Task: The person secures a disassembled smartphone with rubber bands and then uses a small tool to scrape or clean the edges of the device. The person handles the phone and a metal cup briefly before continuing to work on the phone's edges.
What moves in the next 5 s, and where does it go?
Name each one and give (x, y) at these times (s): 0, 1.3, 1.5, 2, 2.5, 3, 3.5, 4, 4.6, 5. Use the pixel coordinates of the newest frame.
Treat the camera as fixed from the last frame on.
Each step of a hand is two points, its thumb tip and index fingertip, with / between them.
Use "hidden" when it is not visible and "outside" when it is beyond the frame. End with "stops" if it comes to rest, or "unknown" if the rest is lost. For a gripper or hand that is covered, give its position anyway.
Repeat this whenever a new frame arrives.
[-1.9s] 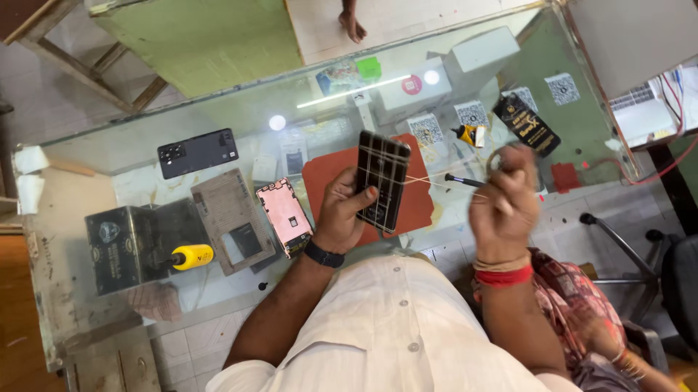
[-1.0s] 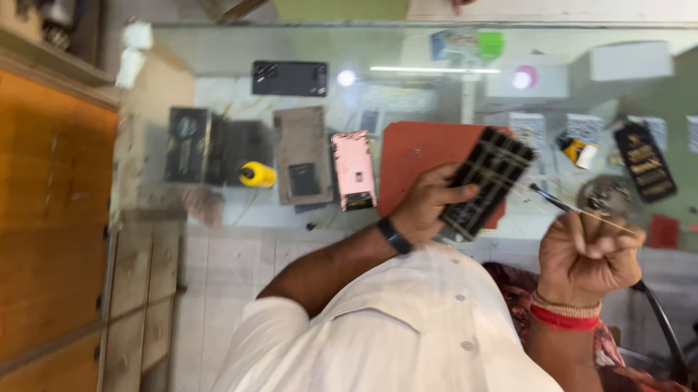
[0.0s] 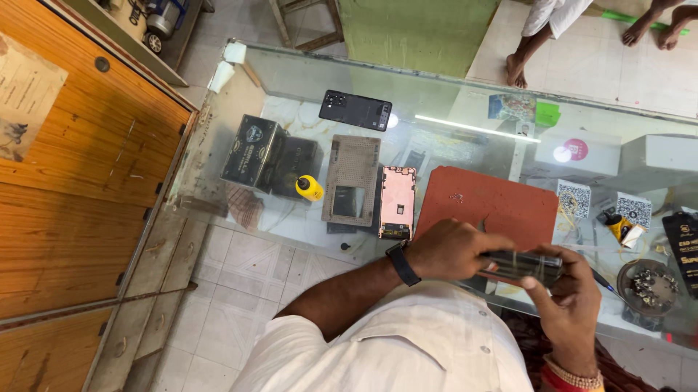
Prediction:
black smartphone: (513, 267) (484, 247) (478, 235) (516, 226) (527, 249) (521, 229) (534, 245) (501, 223) (535, 252) (560, 264)
tan rubber band: hidden hidden hidden (572, 231) (549, 253) (560, 239) (582, 245) (649, 266) (598, 269) (555, 271)
tan rubber band: hidden hidden hidden (565, 231) (559, 235) (553, 239) (545, 222) (537, 205) stops
left hand: (491, 267)/(509, 250) (479, 253)/(477, 246) (471, 239)/(472, 232) (507, 225)/(515, 220) (515, 245)/(534, 238) (512, 228)/(521, 225) (524, 242)/(531, 241) (492, 221)/(508, 220) (536, 252)/(543, 243) (544, 266)/(551, 256)
right hand: (525, 277)/(544, 253) (600, 237)/(609, 233) (596, 234)/(598, 237) (584, 249)/(590, 244) (548, 260)/(543, 258) (564, 243)/(561, 249) (557, 261)/(551, 246) outside (589, 307)/(600, 234) (547, 279)/(551, 262)

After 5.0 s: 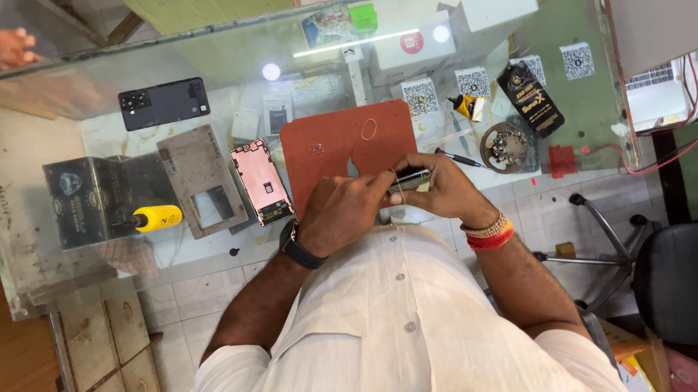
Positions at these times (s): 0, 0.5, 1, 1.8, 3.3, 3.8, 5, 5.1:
black smartphone: (397, 183) (364, 160) (398, 201) (367, 163) (389, 194) (399, 209) (396, 194) (397, 197)
tan rubber band: (399, 189) (453, 145) (398, 170) (429, 143) (392, 195) hidden hidden hidden
left hand: (382, 194)/(384, 182) (351, 157)/(364, 144) (384, 206)/(386, 192) (354, 155)/(368, 139) (380, 201)/(379, 189) (380, 210)/(377, 208) (388, 181)/(404, 156) (390, 183)/(406, 159)
right hand: (394, 201)/(394, 182) (559, 159)/(564, 154) (419, 193)/(382, 147) (499, 160)/(481, 161) (404, 203)/(400, 187) (413, 191)/(410, 201) (427, 186)/(437, 173) (428, 186)/(437, 177)

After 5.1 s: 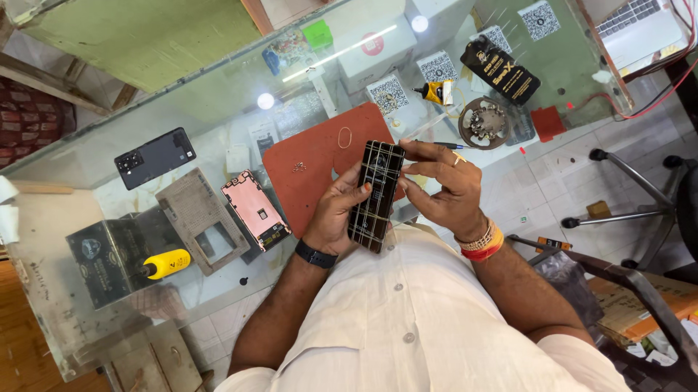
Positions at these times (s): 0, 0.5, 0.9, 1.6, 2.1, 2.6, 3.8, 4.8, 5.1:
black smartphone: (376, 196) (376, 196) (372, 195) (377, 195) (382, 192) (370, 171) stops
left hand: (367, 183)/(381, 157) (368, 186)/(380, 160) (364, 184)/(375, 154) (367, 185)/(378, 155) (377, 186)/(377, 151) (366, 175)/(361, 152) (370, 168)/(367, 143) (361, 164)/(379, 152) (363, 162)/(379, 148)
right hand: (402, 179)/(407, 168) (403, 173)/(407, 167) (403, 169)/(410, 164) (404, 175)/(409, 169) (419, 155)/(423, 152) (401, 158)/(409, 135) (402, 142)/(407, 130) (393, 180)/(391, 169) (396, 174)/(392, 162)

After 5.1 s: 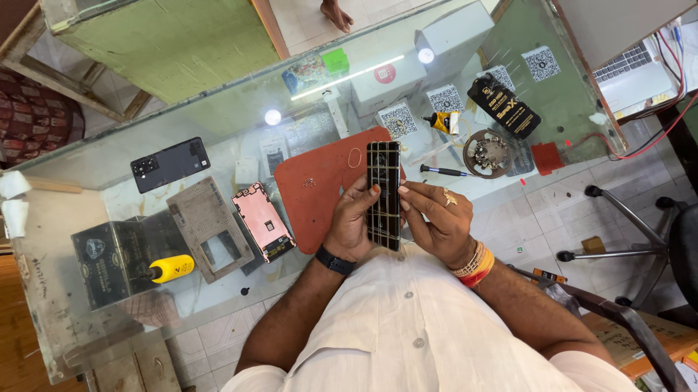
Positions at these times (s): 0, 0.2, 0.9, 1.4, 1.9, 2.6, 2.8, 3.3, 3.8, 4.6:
black smartphone: (383, 195) (383, 191) (384, 176) (360, 180) (380, 181) (331, 186) (312, 197) (314, 197) (347, 205) (378, 213)
tan rubber band: (354, 158) (354, 158) (354, 158) (354, 158) (354, 158) (354, 158) (354, 158) (341, 165) (360, 198) (373, 195)
left hand: (374, 186)/(390, 174) (376, 182)/(389, 171) (383, 179)/(382, 158) (366, 188)/(367, 174) (392, 186)/(385, 179) (331, 200)/(330, 187) (307, 207)/(306, 191) (307, 202)/(315, 191) (335, 210)/(348, 193) (372, 217)/(369, 209)
right hand: (407, 199)/(404, 188) (409, 197)/(404, 185) (404, 196)/(412, 167) (383, 191)/(388, 176) (398, 188)/(398, 172) (370, 180)/(368, 168) (407, 149)/(408, 143) (354, 161)/(353, 158) (357, 177)/(361, 194) (386, 224)/(360, 173)

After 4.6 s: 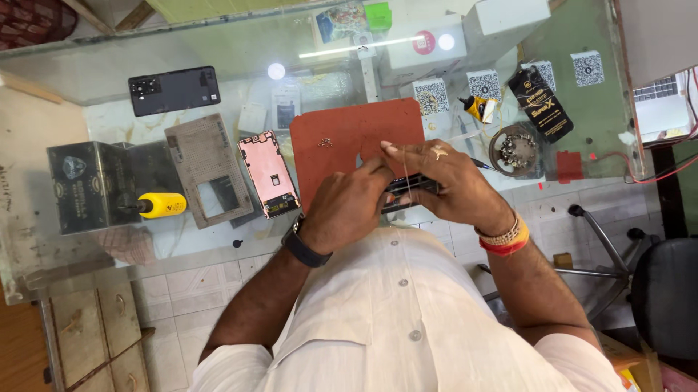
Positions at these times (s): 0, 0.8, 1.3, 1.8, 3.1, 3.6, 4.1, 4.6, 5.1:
black smartphone: (395, 193) (396, 157) (347, 146) (351, 151) (354, 139) (388, 184) (377, 155) (392, 159) (389, 153)
tan rubber band: (406, 172) (430, 171) (447, 137) (424, 141) (411, 125) (390, 179) hidden hidden hidden
left hand: (386, 195)/(385, 186) (371, 165)/(377, 148) (334, 141)/(345, 141) (337, 142)/(349, 139) (342, 132)/(354, 132) (388, 185)/(382, 178) (365, 145)/(382, 148) (379, 150)/(389, 153) (373, 146)/(386, 147)
right hand: (401, 205)/(388, 146) (493, 178)/(441, 164) (547, 138)/(558, 143) (514, 115)/(513, 87) (454, 118)/(462, 78) (406, 184)/(388, 168) (410, 162)/(412, 150) (416, 161)/(424, 155) (417, 158)/(425, 142)

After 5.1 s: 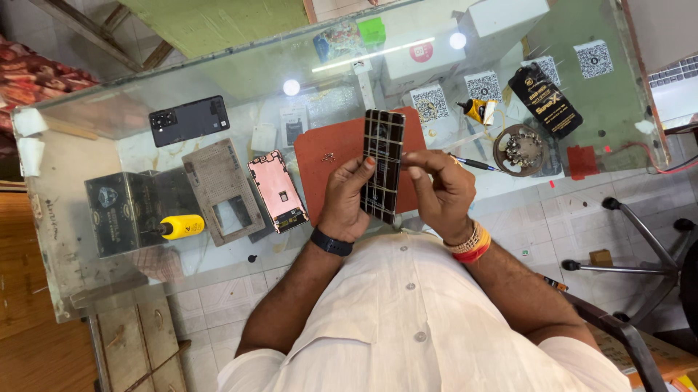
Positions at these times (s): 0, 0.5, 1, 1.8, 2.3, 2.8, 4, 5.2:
black smartphone: (383, 166) (384, 147) (385, 152) (373, 164) (372, 165) (372, 167) (360, 180) (365, 166)
left hand: (368, 160)/(382, 159) (357, 165)/(373, 151) (361, 168)/(359, 162) (350, 180)/(343, 179) (350, 184)/(343, 183) (353, 184)/(331, 164) (357, 178)/(344, 149) (343, 181)/(300, 139)
right hand: (410, 169)/(416, 153) (370, 193)/(402, 134) (378, 196)/(398, 137) (367, 208)/(401, 138) (366, 212)/(399, 145) (370, 208)/(413, 133) (389, 188)/(386, 176) (401, 176)/(385, 161)

